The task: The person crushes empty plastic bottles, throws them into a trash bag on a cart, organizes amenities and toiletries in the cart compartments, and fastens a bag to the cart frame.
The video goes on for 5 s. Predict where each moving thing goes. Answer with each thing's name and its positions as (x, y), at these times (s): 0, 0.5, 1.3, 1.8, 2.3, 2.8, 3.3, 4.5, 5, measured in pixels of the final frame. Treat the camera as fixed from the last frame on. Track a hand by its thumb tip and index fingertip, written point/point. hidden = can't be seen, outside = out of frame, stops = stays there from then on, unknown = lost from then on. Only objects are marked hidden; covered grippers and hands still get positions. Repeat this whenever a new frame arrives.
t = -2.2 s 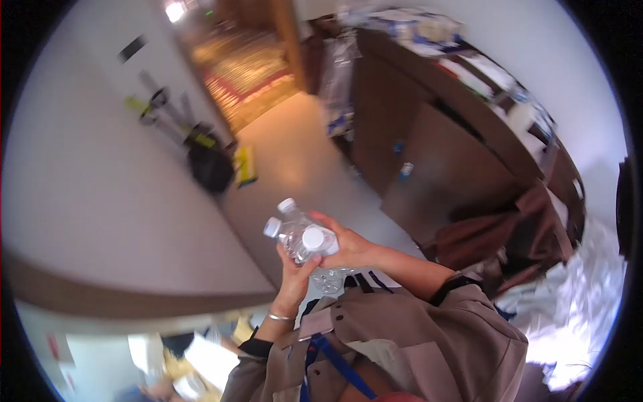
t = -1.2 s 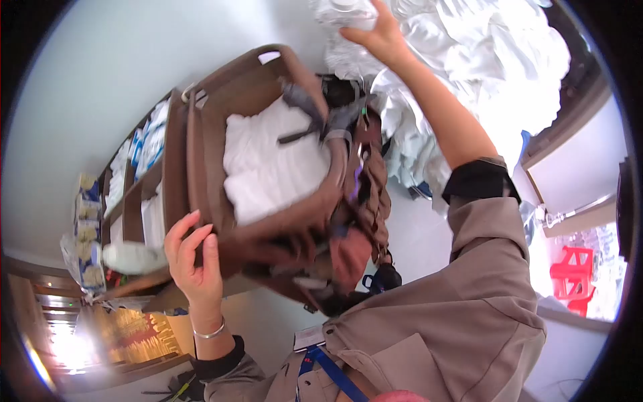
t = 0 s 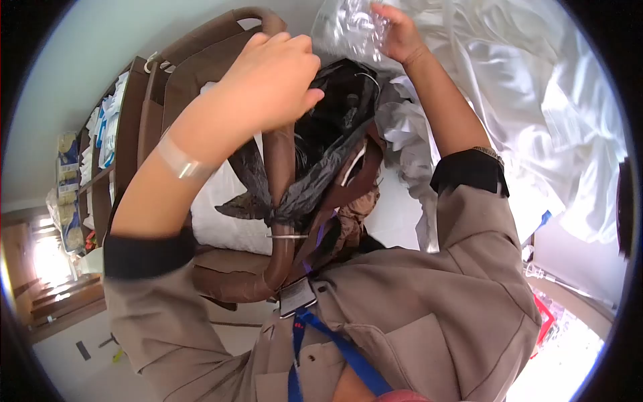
bunch of clear empty plastic bottles: (352, 28) (357, 16) (342, 88) hidden hidden hidden hidden hidden hidden
black trash bag: (327, 131) (333, 100) (343, 92) (335, 81) (313, 107) (291, 136) (291, 136) hidden hidden
white children's dental kit box: hidden hidden hidden hidden hidden hidden hidden (84, 207) (63, 204)
left hand: (309, 95)/(305, 78) (296, 15)/(280, 21) outside (237, 1)/(223, 10) unknown
right hand: (376, 12)/(359, 7) (374, 14)/(341, 5) (388, 19)/(389, 14) outside unknown

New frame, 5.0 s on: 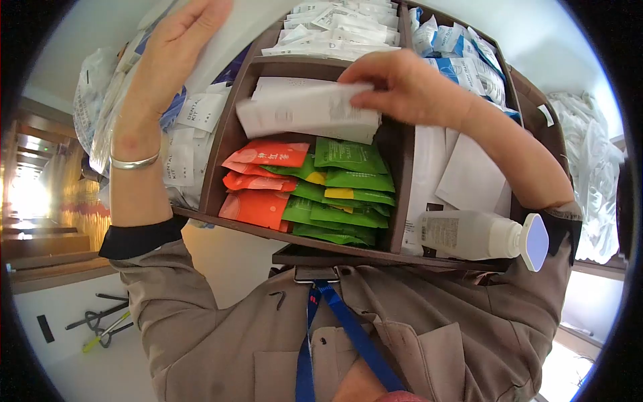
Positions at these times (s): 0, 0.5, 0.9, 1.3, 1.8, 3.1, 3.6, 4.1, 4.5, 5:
white children's dental kit box: (229, 38) (312, 68) (329, 92) (326, 86) (312, 86) stops
white children's dental kit box: (307, 115) (318, 119) (320, 126) (315, 129) (306, 127) stops
white nursing bag sachet: hidden hidden hidden hidden hidden hidden (331, 28) outside outside outside
left hand: (220, 8)/(234, 3) (298, 81)/(300, 40) (293, 102)/(335, 59) (299, 105)/(318, 66) (305, 43)/(305, 16) (297, 31)/(310, 27) (293, 56)/(289, 55) (298, 57)/(293, 51) (297, 59)/(299, 48) (296, 60)/(303, 47)
right hand: (356, 105)/(350, 88) (370, 84)/(369, 72) (378, 128)/(392, 118) (380, 128)/(386, 124) (389, 46)/(382, 13) (347, 36)/(353, 25) (345, 44)/(332, 20) outside outside outside

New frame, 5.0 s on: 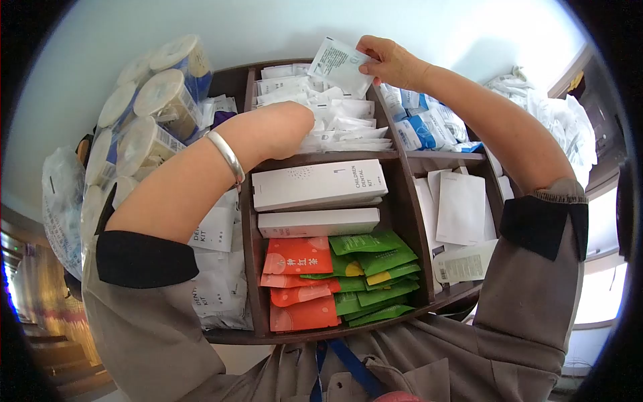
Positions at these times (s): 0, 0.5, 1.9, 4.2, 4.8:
white nursing bag sachet: (341, 66) (340, 106) hidden hidden hidden
plastic pack of toilet paper rolls: (146, 116) (146, 116) (146, 116) (146, 116) (123, 228)
left hand: (289, 154)/(290, 138) (280, 153)/(278, 135) (278, 148)/(288, 142) (164, 24)/outside (110, 315)/(82, 281)
right hand: (360, 66)/(359, 60) (356, 122)/(341, 107) (326, 137)/(331, 132) (464, 125)/(442, 101) (170, 280)/(115, 284)

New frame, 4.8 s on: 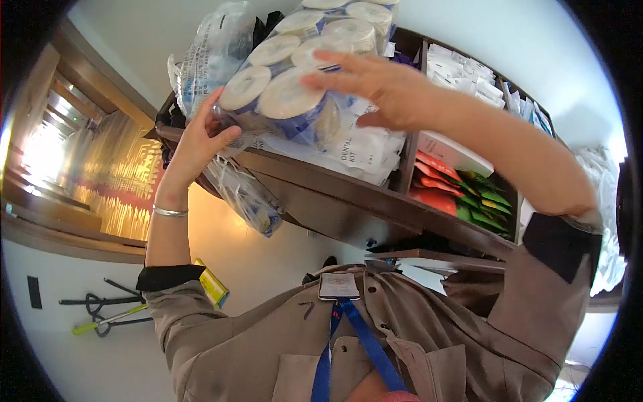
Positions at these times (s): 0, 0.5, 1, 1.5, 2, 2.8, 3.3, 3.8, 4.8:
plastic pack of toilet paper rolls: (306, 70) (283, 59) (315, 94) (351, 96) (319, 95) (241, 371) (400, 354) (441, 372) (494, 339)
brown fabric bag with straps: (472, 291) (472, 291) (472, 291) (472, 291) (472, 291) (515, 330) (513, 327) (530, 374) (535, 299)
left hand: (237, 126)/(225, 90) (194, 69)/(218, 62) (289, 74)/(281, 41) (333, 143)/(307, 74) (312, 117)/(337, 90) (357, 355)/(369, 343) (365, 368)/(382, 362) (416, 361)/(416, 363) (501, 348)/(504, 348)
right hand: (354, 111)/(314, 78) (339, 72)/(311, 38) (418, 140)/(393, 104) (492, 254)/(509, 147) (482, 373)/(520, 355) (510, 328)/(511, 326) (480, 338)/(486, 322) (473, 398)/(477, 401) (494, 301)/(496, 299)

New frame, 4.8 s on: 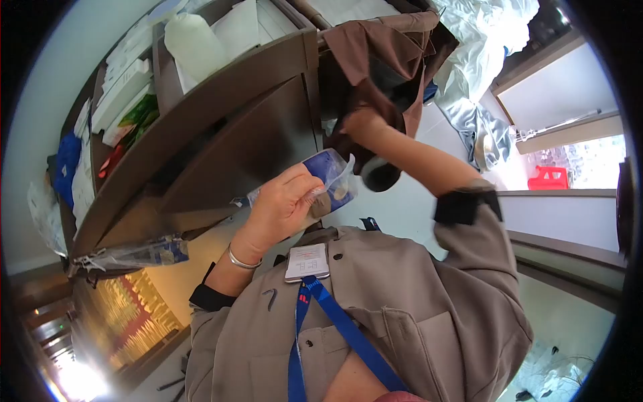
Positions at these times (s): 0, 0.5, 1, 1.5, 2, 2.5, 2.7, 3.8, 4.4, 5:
plastic pack of toilet paper rolls: (320, 183) (332, 150) (333, 130) (316, 132) (359, 98) (360, 113) (355, 110) (354, 112) (346, 133) (347, 131)
brown fabric bag with straps: (382, 85) (407, 90) (396, 85) (398, 95) (413, 69) (409, 61) (405, 73) (405, 66) (390, 82) (380, 95)
left hand: (316, 189)/(319, 185) (329, 136)/(326, 134) (335, 113)/(333, 110) (319, 107)/(324, 99) (369, 47)/(363, 34) (366, 64)/(369, 52) (359, 72)/(360, 57) (366, 65)/(363, 64) (363, 77)/(361, 81) (357, 70)/(358, 72)
right hand: (347, 134)/(354, 129) (383, 53)/(379, 56) (379, 48)/(384, 43) (387, 43)/(392, 36) (394, 29)/(392, 31) (396, 93)/(402, 106) (400, 48)/(405, 41) (396, 25)/(388, 27) (369, 64)/(371, 51) (376, 63)/(374, 56)

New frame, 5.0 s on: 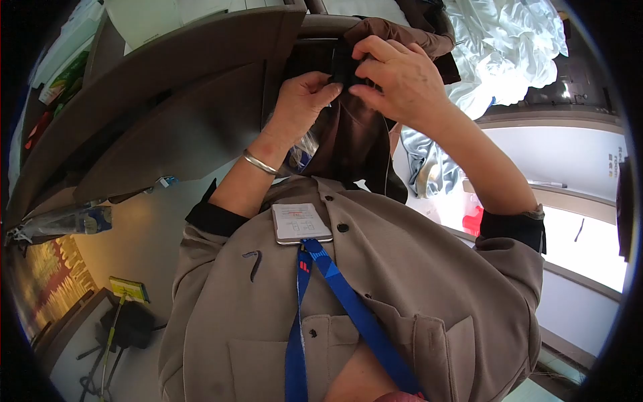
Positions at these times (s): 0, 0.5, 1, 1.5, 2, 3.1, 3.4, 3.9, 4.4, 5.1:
plastic pack of toilet paper rolls: (301, 151) (294, 153) (295, 161) (296, 163) (296, 157) (288, 167) (291, 159) (297, 137) (312, 134) (309, 145)
brown fabric bag with straps: (357, 131) (357, 131) (357, 149) (356, 145) (355, 145) (360, 133) (365, 128) (377, 145) (369, 141) (414, 113)
left hand: (341, 85)/(341, 86) (339, 93)/(334, 95) (344, 102)/(340, 93) (350, 107)/(347, 103) (348, 108)/(352, 98) (331, 122)/(325, 117) (338, 130)/(333, 119) (296, 103)/(322, 85) (297, 105)/(318, 92) (388, 163)/(379, 131)
right hand: (368, 87)/(369, 78) (361, 92)/(363, 78) (353, 80)/(348, 76) (377, 76)/(348, 66) (369, 84)/(347, 77) (360, 115)/(346, 93) (364, 118)/(348, 96) (346, 121)/(344, 111) (387, 107)/(360, 99) (412, 158)/(413, 157)

